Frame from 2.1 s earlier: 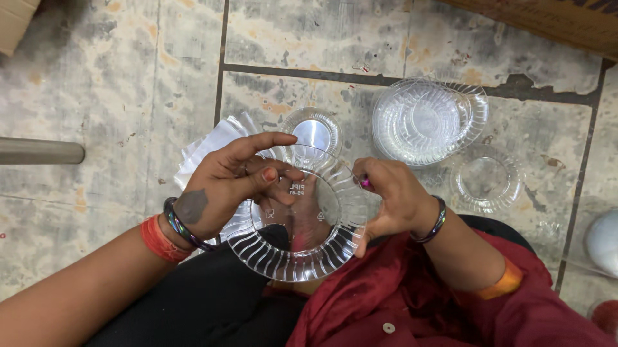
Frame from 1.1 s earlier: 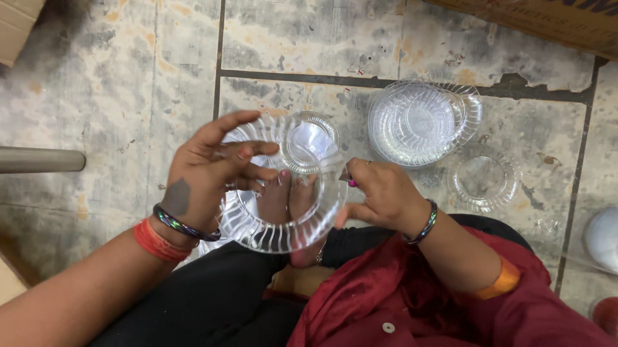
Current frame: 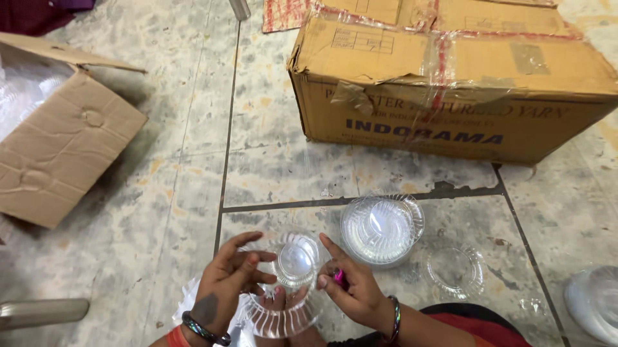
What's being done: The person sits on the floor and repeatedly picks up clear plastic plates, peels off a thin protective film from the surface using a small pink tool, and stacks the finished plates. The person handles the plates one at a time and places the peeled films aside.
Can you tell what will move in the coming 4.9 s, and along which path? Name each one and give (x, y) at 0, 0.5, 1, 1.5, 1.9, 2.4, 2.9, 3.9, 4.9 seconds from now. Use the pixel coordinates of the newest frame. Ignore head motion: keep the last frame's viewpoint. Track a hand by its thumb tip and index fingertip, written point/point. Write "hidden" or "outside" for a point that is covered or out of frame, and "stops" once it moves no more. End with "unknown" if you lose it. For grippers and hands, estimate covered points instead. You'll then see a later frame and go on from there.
pink craft knife: (339, 279) (360, 288) (347, 284) (334, 331) (330, 333) (328, 339) (327, 340) (332, 296) (341, 258)
clear fluted plastic plate: (280, 284) (299, 320) (290, 336) outside outside outside outside (287, 325) (385, 224)
left hand: (258, 258)/(264, 238) (282, 285)/(292, 259) (286, 296)/(288, 286) (303, 329)/(310, 322) (301, 330)/(307, 325) (296, 330)/(303, 330) (287, 325)/(295, 326) (256, 292)/(262, 288) (291, 308)/(294, 300)
right hand: (324, 281)/(323, 239) (339, 287)/(336, 279) (367, 339)/(340, 288) outside/(326, 331) outside/(321, 325) outside/(322, 329) outside/(326, 331) (316, 303)/(311, 280) (336, 266)/(337, 243)

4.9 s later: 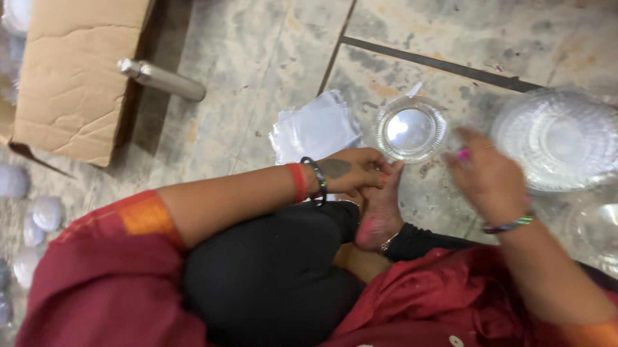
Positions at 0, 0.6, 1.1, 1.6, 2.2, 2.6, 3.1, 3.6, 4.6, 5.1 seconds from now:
pink craft knife: (464, 154) (451, 164) (453, 225) (508, 174) (514, 194) (495, 192) (502, 199) (509, 203) (534, 189) outside
clear fluted plastic plate: (410, 129) (416, 124) (380, 180) (401, 189) (424, 158) (396, 175) (427, 141) (429, 153) (451, 124) outside
left hand: (385, 180)/(388, 172) (365, 182)/(369, 179) (359, 141)/(368, 123) (385, 164)/(409, 127) (390, 166)/(400, 118) (379, 134)/(389, 103) (389, 146)/(390, 113) (390, 141)/(398, 106) (383, 135)/(389, 107) (377, 151)/(380, 119)
right hand: (453, 159)/(469, 135) (430, 155)/(426, 147) (425, 236)/(421, 228) (524, 180)/(501, 157) (490, 175)/(508, 137) (465, 200)/(465, 151) (481, 176)/(514, 133) (479, 182)/(515, 137) (510, 161)/(512, 137) outside

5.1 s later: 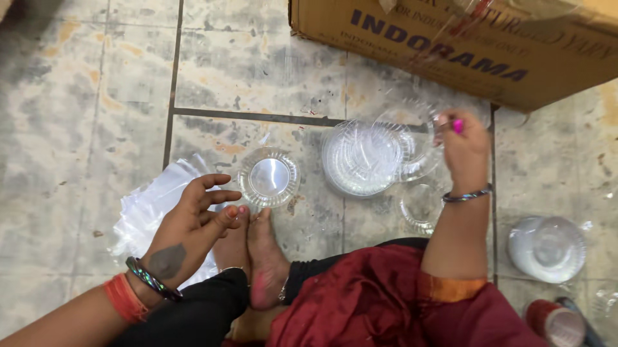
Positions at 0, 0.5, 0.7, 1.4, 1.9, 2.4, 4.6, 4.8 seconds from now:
pink craft knife: (458, 125) (327, 193) (317, 198) (291, 188) (332, 233) (344, 185) (337, 180) (370, 179)
clear fluted plastic plate: (406, 140) (369, 155) (369, 155) hidden hidden hidden hidden hidden
clear fluted plastic plate: (268, 177) (268, 177) (266, 179) (259, 168) (253, 224) (251, 229) (288, 198) (298, 177)
left hand: (233, 212)/(227, 180) (234, 209)/(227, 180) (235, 210)/(227, 181) (231, 215)/(226, 189) (219, 196)/(221, 191) (232, 204)/(230, 165) (242, 182)/(238, 163) (253, 196)/(256, 173)
right hand: (436, 114)/(438, 113) (307, 192)/(288, 173) (294, 200)/(270, 179) (282, 186)/(282, 182) (298, 220)/(299, 214) (376, 163)/(340, 154) (315, 181)/(324, 167) (351, 174)/(358, 154)

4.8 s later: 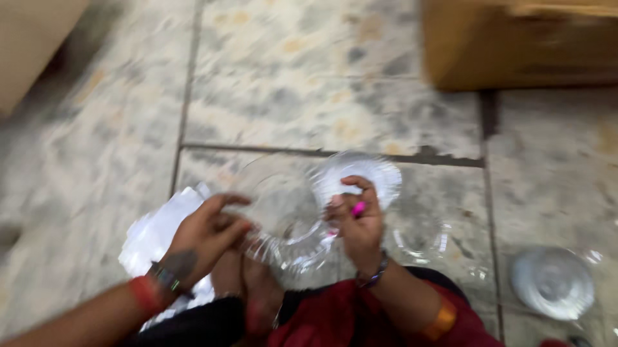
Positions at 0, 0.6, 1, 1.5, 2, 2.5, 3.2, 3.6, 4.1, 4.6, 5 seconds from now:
pink craft knife: (356, 209) (366, 218) (386, 201) (341, 229) (328, 247) (326, 249) (409, 159) (321, 224) (314, 232) (322, 228) (311, 238)
clear fluted plastic plate: (285, 207) (291, 210) (317, 202) (268, 267) (263, 285) (256, 272) (370, 179) (362, 183) (362, 183) hidden hidden
clear fluted plastic plate: (305, 251) (305, 251) (305, 251) (305, 251) (305, 251) (305, 251) (305, 251) (305, 251) (297, 260) (292, 250) (245, 258)
left hand: (243, 226)/(248, 204) (248, 228)/(251, 205) (248, 231)/(253, 210) (243, 217)/(253, 195) (245, 232)/(265, 215) (233, 221)/(251, 203) (229, 224)/(215, 192) (232, 232)/(219, 199) (225, 242)/(212, 206) (217, 241)/(207, 205) (224, 251)/(231, 220)
right hand: (338, 204)/(345, 185) (347, 204)/(352, 190) (366, 182)/(373, 177) (355, 248)/(326, 220) (344, 332)/(312, 245) (322, 310)/(319, 239) (395, 165)/(399, 158) (301, 219)/(292, 197) (294, 223)/(291, 216) (304, 222)/(300, 219) (289, 235)/(286, 210)

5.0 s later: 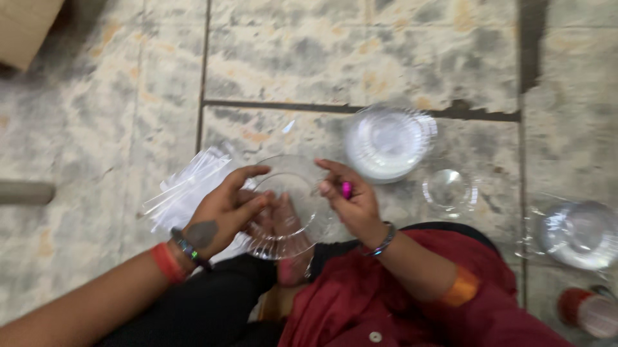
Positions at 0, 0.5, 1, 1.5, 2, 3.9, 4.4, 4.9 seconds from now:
pink craft knife: (347, 190) (344, 217) (361, 209) (348, 217) (337, 202) (348, 204) stops
clear fluted plastic plate: (285, 206) (285, 155) (306, 195) (292, 148) (307, 176) (443, 144) hidden hidden
stack of clear plastic plates: (388, 143) (388, 143) (388, 143) (388, 143) (388, 143) (378, 142) stops
left hand: (262, 201)/(265, 172) (256, 183)/(258, 159) (273, 199)/(283, 177) (226, 154)/(223, 136) (255, 173)/(259, 154) (208, 156)/(200, 146) unknown
right hand: (324, 187)/(320, 163) (322, 210)/(341, 164) (334, 199)/(329, 182) (321, 214)/(325, 178) (332, 262)/(330, 190) (401, 133)/(413, 129) (398, 119)/(443, 107) (381, 127)/(410, 106)

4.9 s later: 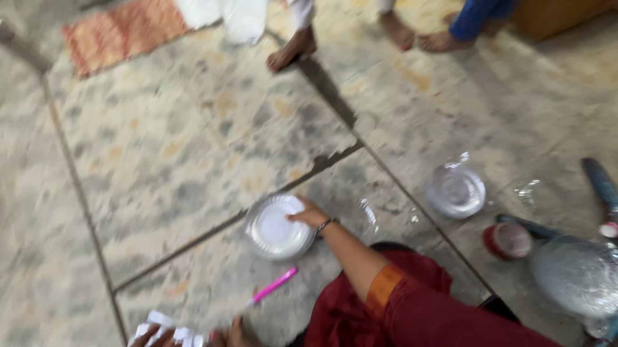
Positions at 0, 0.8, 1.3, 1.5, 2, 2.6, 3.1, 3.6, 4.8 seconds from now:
stack of clear plastic plates: (280, 227) (255, 268) (254, 269) (255, 271) (263, 268) (266, 268) (265, 267) (254, 276) (238, 338)
short stack of clear plastic plates: hidden hidden hidden hidden hidden hidden hidden (234, 277) (274, 256)
left hand: (166, 324)/(152, 315) (209, 336)/(194, 324) (218, 305)/(201, 308) (231, 285)/(217, 291) (260, 266)/(257, 261) (266, 263)/(254, 265) (266, 271)/(243, 267) (249, 277)/(238, 263) outside/(228, 327)
right hand: (271, 213)/(285, 185) (250, 256)/(257, 221) (254, 254)/(267, 220) (257, 260)/(271, 221) (270, 266)/(271, 239) (276, 259)/(279, 257) (279, 257)/(280, 243) (271, 269)/(266, 253) (260, 291)/(248, 279)

